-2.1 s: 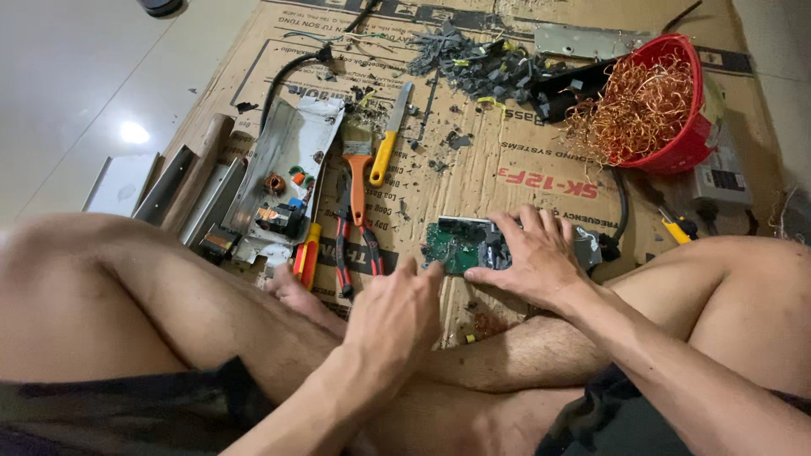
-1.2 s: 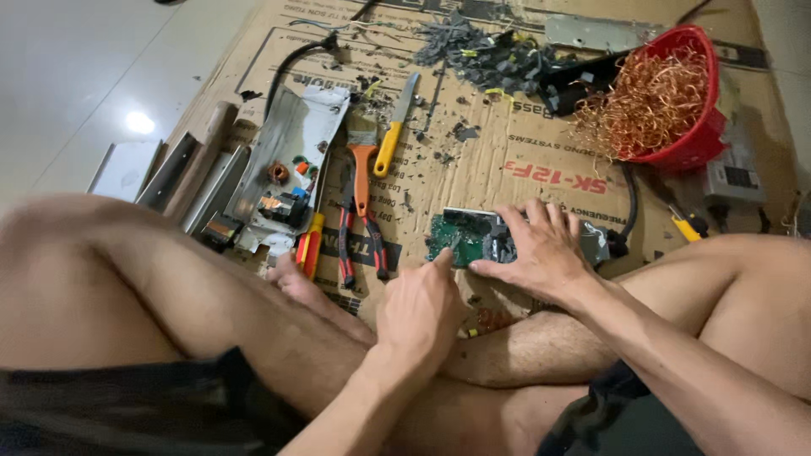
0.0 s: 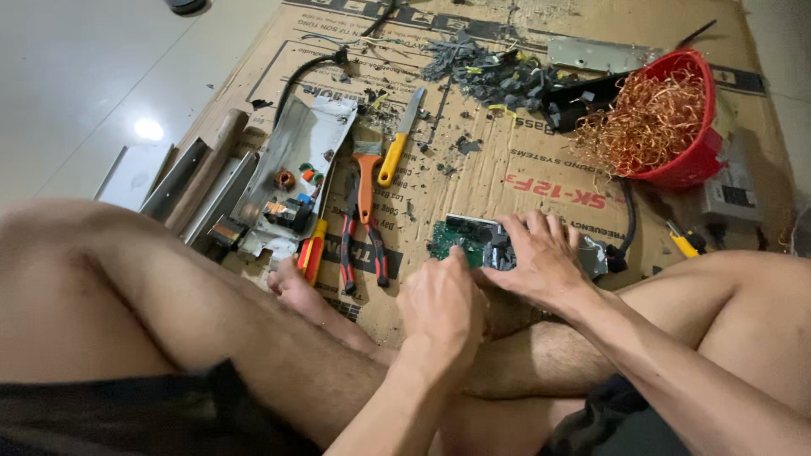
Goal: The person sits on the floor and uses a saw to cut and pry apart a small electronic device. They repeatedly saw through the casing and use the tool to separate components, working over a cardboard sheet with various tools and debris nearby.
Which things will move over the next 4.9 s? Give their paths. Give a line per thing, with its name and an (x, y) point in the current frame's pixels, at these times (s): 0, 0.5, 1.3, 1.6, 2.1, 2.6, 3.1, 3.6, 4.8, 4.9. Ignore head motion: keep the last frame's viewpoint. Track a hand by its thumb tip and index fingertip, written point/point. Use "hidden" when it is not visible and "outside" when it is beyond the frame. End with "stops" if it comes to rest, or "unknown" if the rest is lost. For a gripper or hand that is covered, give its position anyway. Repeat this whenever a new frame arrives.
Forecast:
thin metal prying tool: (459, 246) (450, 247) (436, 251) (435, 245) (445, 255) (469, 260) (474, 260) (466, 273) (451, 283) (455, 287)
left hand: (461, 271)/(461, 266) (433, 287)/(447, 265) (411, 291)/(431, 258) (422, 291)/(433, 257) (432, 303)/(450, 265) (449, 306)/(466, 271) (462, 277)/(463, 277) (434, 303)/(451, 294) (440, 305)/(444, 303) (438, 311)/(443, 301)
right hand: (481, 273)/(499, 224) (472, 275)/(500, 225) (473, 274)/(501, 224) (471, 274)/(500, 223) (470, 273)/(500, 222) (478, 276)/(501, 222) (482, 280)/(500, 221) (481, 278)/(497, 217) (481, 241)/(515, 206) (485, 241)/(520, 209)

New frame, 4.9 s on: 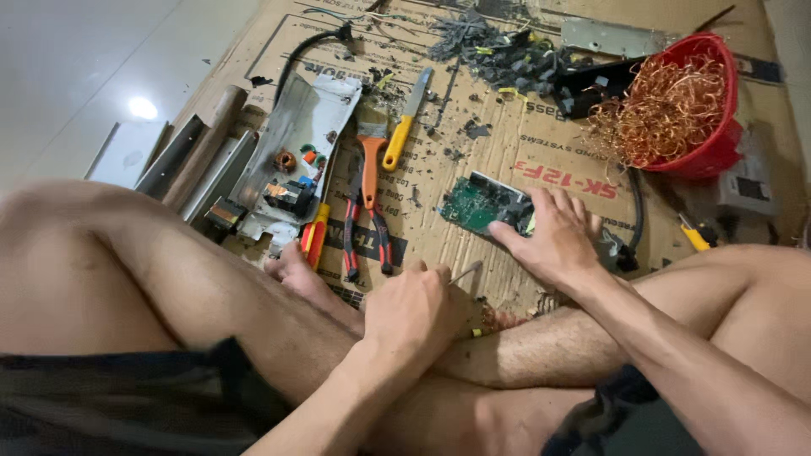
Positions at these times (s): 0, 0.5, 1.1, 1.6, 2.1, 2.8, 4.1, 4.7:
thin metal prying tool: (461, 275) (460, 257) (485, 246) hidden hidden (479, 228) (493, 240) (470, 247)
left hand: (443, 300)/(448, 289) (458, 281)/(463, 267) (473, 268)/(484, 264) (504, 257)/(496, 269) (522, 257)/(519, 265) (480, 238)/(490, 235) (487, 241)/(496, 241) (466, 272)/(475, 275)
right hand: (491, 227)/(527, 194) (493, 261)/(522, 199) (498, 260)/(522, 201) (507, 260)/(518, 200) (519, 237)/(519, 205) (496, 259)/(519, 202) (506, 252)/(524, 201) (493, 260)/(522, 199)

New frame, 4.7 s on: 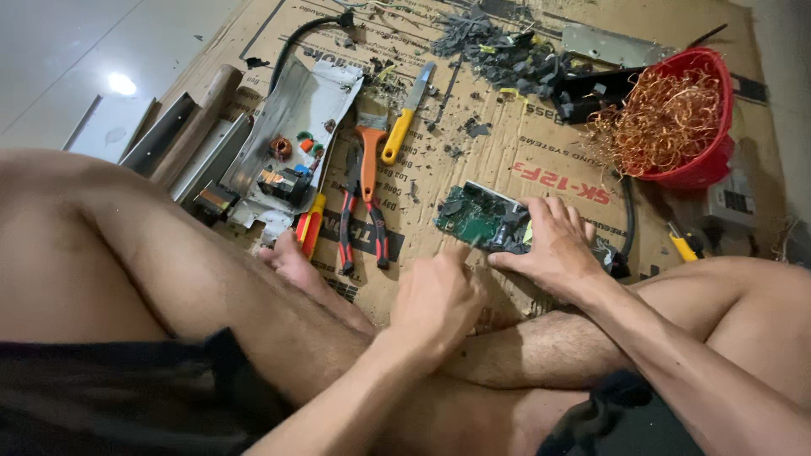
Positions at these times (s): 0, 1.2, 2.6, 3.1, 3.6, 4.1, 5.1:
thin metal prying tool: (471, 247) (459, 265) (507, 218) hidden hidden hidden hidden
left hand: (467, 272)/(474, 275) (441, 281)/(439, 291) (496, 224)/(494, 228) (486, 255)/(485, 255) (505, 256)/(502, 256) (516, 253)/(504, 252) (491, 258)/(488, 262)
right hand: (491, 261)/(522, 203) (488, 263)/(520, 202) (488, 254)/(517, 205) (489, 246)/(518, 203) (509, 227)/(519, 208) (521, 232)/(523, 213) (515, 238)/(523, 210)

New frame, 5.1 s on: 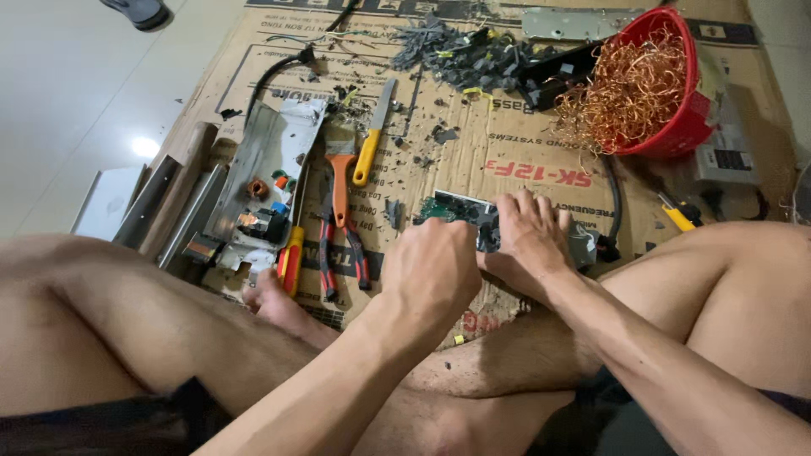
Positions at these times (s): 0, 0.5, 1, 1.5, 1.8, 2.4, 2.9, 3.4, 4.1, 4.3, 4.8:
thin metal prying tool: hidden hidden (466, 236) (456, 256) (472, 241) (483, 235) (466, 240) (468, 229) (465, 219) (470, 228) (474, 229)
left hand: (460, 263)/(461, 267) (469, 261)/(467, 264) (459, 236)/(463, 244) (448, 269)/(454, 269) (461, 254)/(468, 261) (457, 267)/(465, 260) (439, 264)/(456, 257) (428, 254)/(458, 243) (422, 236)/(450, 235) (469, 255)/(475, 240) (480, 257)/(474, 247)
right hand: (500, 235)/(504, 205) (500, 224)/(497, 203) (471, 232)/(494, 208) (494, 207)/(501, 214) (480, 245)/(504, 207) (477, 258)/(508, 212) (482, 253)/(503, 208) (488, 253)/(503, 207) (517, 264)/(496, 207) (469, 259)/(500, 208) (490, 255)/(502, 210)

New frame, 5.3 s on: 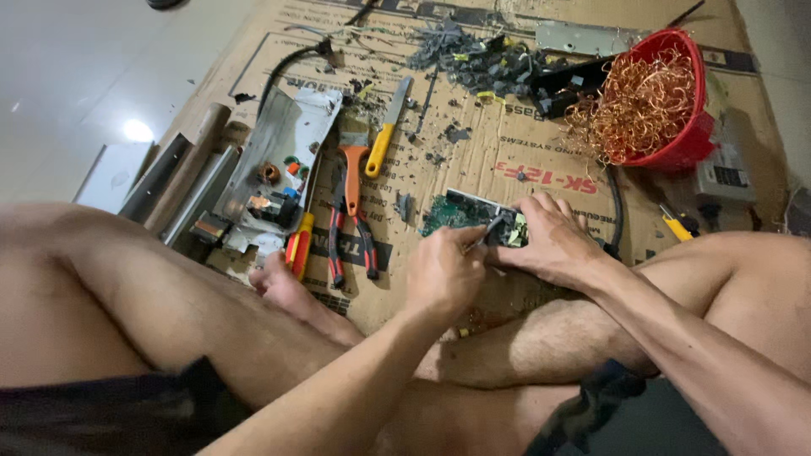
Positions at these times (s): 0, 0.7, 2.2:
thin metal prying tool: (490, 229) (467, 219) hidden
left hand: (485, 255)/(492, 239) (466, 239)/(470, 239) (518, 239)/(508, 253)
right hand: (482, 250)/(513, 207) (494, 209)/(543, 177) (512, 242)/(515, 223)

